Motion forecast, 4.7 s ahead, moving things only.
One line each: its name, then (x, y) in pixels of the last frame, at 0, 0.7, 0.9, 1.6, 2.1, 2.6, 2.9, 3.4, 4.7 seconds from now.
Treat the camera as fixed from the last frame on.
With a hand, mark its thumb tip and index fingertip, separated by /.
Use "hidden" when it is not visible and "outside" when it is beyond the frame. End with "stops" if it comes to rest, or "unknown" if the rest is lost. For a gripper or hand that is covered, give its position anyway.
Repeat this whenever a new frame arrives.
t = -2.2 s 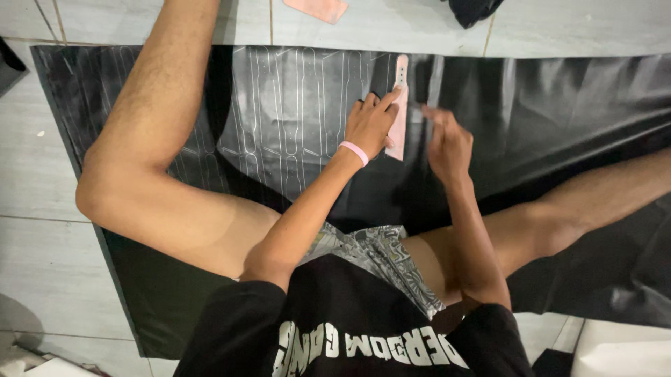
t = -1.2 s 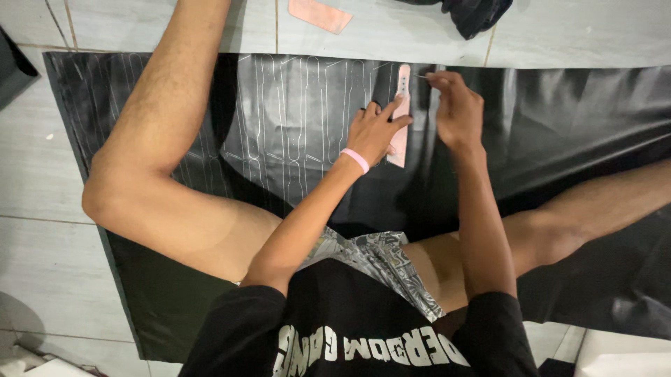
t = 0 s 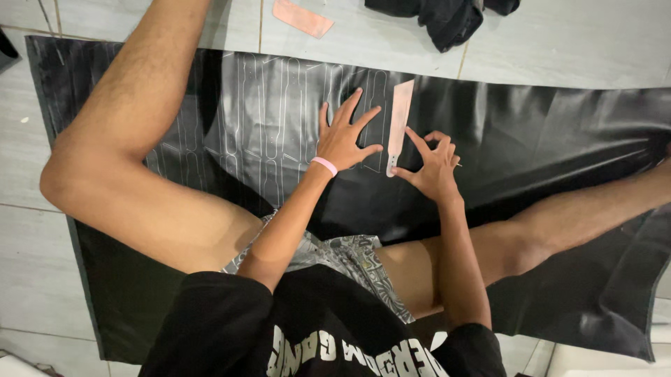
thin marking pen: (458, 164) (460, 162) (459, 162) hidden hidden (402, 75) (423, 73) (397, 178) (400, 156)
left hand: (382, 153)/(380, 109) (386, 165)/(391, 117) (387, 165)/(390, 117) (394, 159)/(407, 134) (391, 153)/(419, 136) (404, 150)/(408, 130) (411, 145)/(407, 130) (385, 165)/(389, 130) (384, 165)/(404, 134)
right hand: (393, 174)/(409, 133) (390, 173)/(407, 130) (390, 172)/(407, 130) (445, 120)/(446, 113) (398, 169)/(393, 166) (415, 78)/(407, 77) (440, 75)/(431, 71) (412, 188)/(403, 178) (413, 164)/(408, 159)

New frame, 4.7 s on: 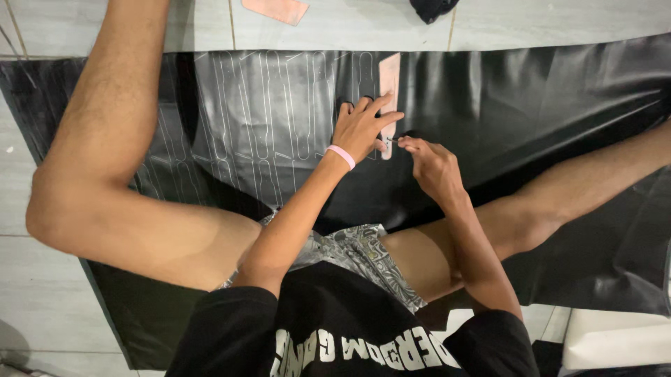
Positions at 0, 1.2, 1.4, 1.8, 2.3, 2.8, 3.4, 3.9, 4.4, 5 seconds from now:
pink strap template with holes: (389, 105) (413, 118) (409, 111) (410, 109) stops
thin marking pen: (396, 140) (477, 162) (477, 155) (477, 155) (477, 154) (477, 154) (438, 152) (403, 151) (413, 58) (421, 98)
left hand: (381, 150)/(399, 115) (401, 130)/(405, 110) (399, 144)/(398, 95) (400, 146)/(404, 93) (401, 146)/(404, 96) (401, 148)/(404, 96) (404, 137)/(416, 111) (400, 137)/(429, 112) (417, 127)/(419, 110) (413, 116)/(411, 93)
right hand: (411, 147)/(405, 142) (417, 168)/(429, 133) (411, 168)/(420, 131) (411, 164)/(420, 130) (410, 163)/(420, 129) (410, 161)/(420, 129) (502, 100)/(504, 88) (408, 146)/(406, 147) (435, 59)/(423, 54) (443, 99)/(432, 89)

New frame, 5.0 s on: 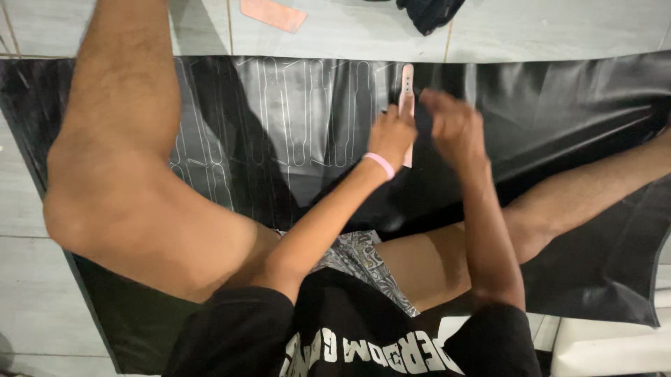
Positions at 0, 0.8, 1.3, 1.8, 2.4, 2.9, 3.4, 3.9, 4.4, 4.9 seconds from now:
pink strap template with holes: (407, 113) (406, 117) (405, 115) (406, 115) (437, 116) (424, 117) stops
thin marking pen: (417, 107) (425, 155) (417, 90) (418, 78) (461, 121) (491, 152) (492, 150) (492, 151) (492, 151) hidden
left hand: (409, 125)/(407, 101) (396, 152)/(402, 122) (394, 148)/(411, 120) (394, 149)/(415, 121) (419, 129)/(426, 133) (416, 154)/(413, 110) (416, 161)/(418, 111) (416, 161)/(418, 113) (416, 161)/(415, 114) (426, 148)/(447, 126)
right hand: (439, 108)/(428, 98) (447, 156)/(439, 151) (435, 95)/(429, 89) (438, 83)/(430, 75) (513, 122)/(507, 123) (421, 166)/(435, 121) (421, 165)/(434, 120) (422, 165)/(434, 121) (421, 164)/(435, 119) (432, 157)/(431, 150)

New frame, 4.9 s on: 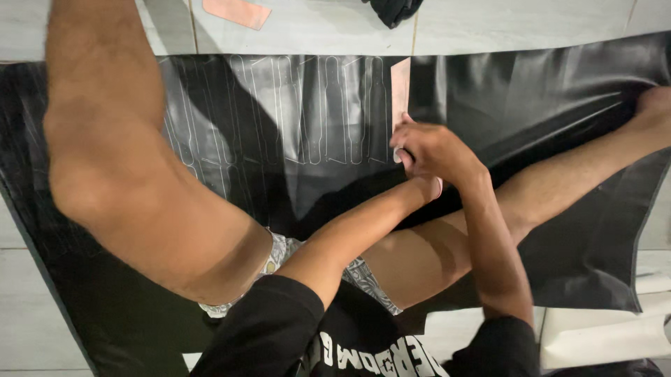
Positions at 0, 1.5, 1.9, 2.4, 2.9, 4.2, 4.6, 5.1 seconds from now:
pink strap template with holes: (401, 107) (398, 108) (399, 108) (399, 109) (398, 107) (422, 116) (420, 109) (420, 109)
thin marking pen: hidden hidden (402, 164) (406, 152) (408, 143) (485, 156) stops
left hand: (403, 142)/(423, 119) (389, 144)/(395, 113) (390, 151)/(393, 122) (392, 153)/(391, 124) (393, 152)/(406, 118) (411, 148)/(415, 105) stops
right hand: (406, 149)/(404, 142) (425, 142)/(414, 132) (420, 174)/(410, 167) (423, 160)/(417, 155) (426, 149)/(420, 145) (417, 169)/(432, 126) stops

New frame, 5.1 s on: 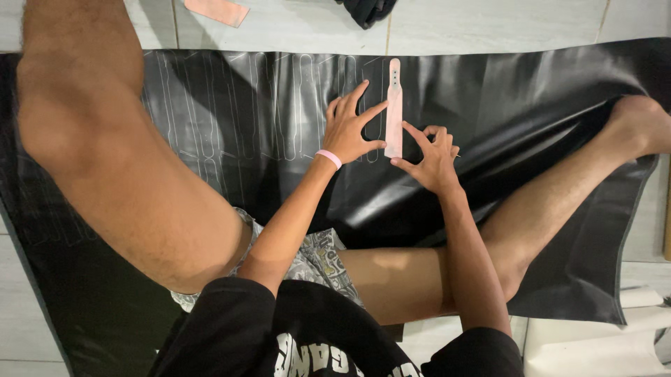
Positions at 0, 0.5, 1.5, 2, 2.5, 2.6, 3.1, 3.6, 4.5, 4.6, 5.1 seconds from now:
thin marking pen: (457, 155) (458, 155) (420, 94) (397, 58) (406, 56) (403, 55) (405, 64) (404, 162) (402, 82) (403, 82) (402, 68)
left hand: (385, 151)/(388, 104) (385, 152)/(387, 104) (395, 147)/(407, 132) (411, 119)/(405, 97) (391, 115)/(396, 98) (388, 117)/(396, 99) (383, 127)/(397, 96) (387, 144)/(395, 97) (388, 144)/(403, 118) (388, 142)/(406, 119) (388, 141)/(408, 121)
right hand: (391, 165)/(405, 127) (391, 163)/(405, 125) (398, 137)/(394, 132) (414, 54)/(404, 51) (421, 65)/(414, 56) (418, 63)/(410, 54) (424, 75)/(412, 64) (421, 168)/(411, 159) (424, 89)/(414, 83) (424, 87)/(414, 79) (420, 63)/(412, 63)

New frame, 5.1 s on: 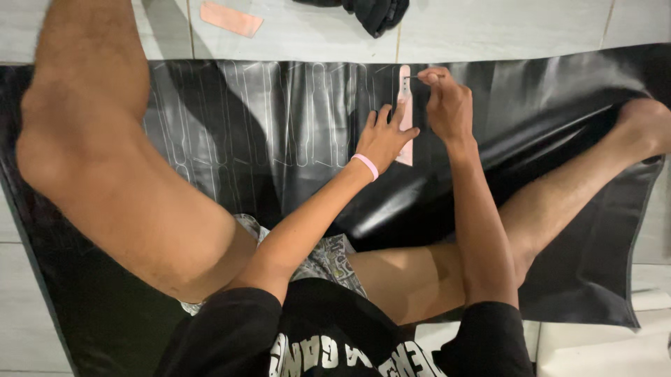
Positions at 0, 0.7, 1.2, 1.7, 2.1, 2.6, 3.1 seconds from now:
pink strap template with holes: (405, 116) (329, 145) (294, 206) (293, 201) (295, 201) (293, 206) (277, 211)
thin marking pen: (414, 76) (460, 121) (390, 173) (337, 213) (339, 210) (336, 223) (333, 235)
left hand: (399, 147)/(418, 128) (363, 150)/(368, 137) (305, 247)/(311, 242) (194, 324)/(168, 317) (202, 324)/(175, 315) (200, 308)/(171, 300) (67, 320)/(56, 322)
right hand: (432, 71)/(424, 72) (474, 115)/(461, 112) (329, 179)/(330, 170) (284, 212)/(295, 179) (287, 210)/(302, 178) (295, 222)/(297, 195) (284, 250)/(287, 217)

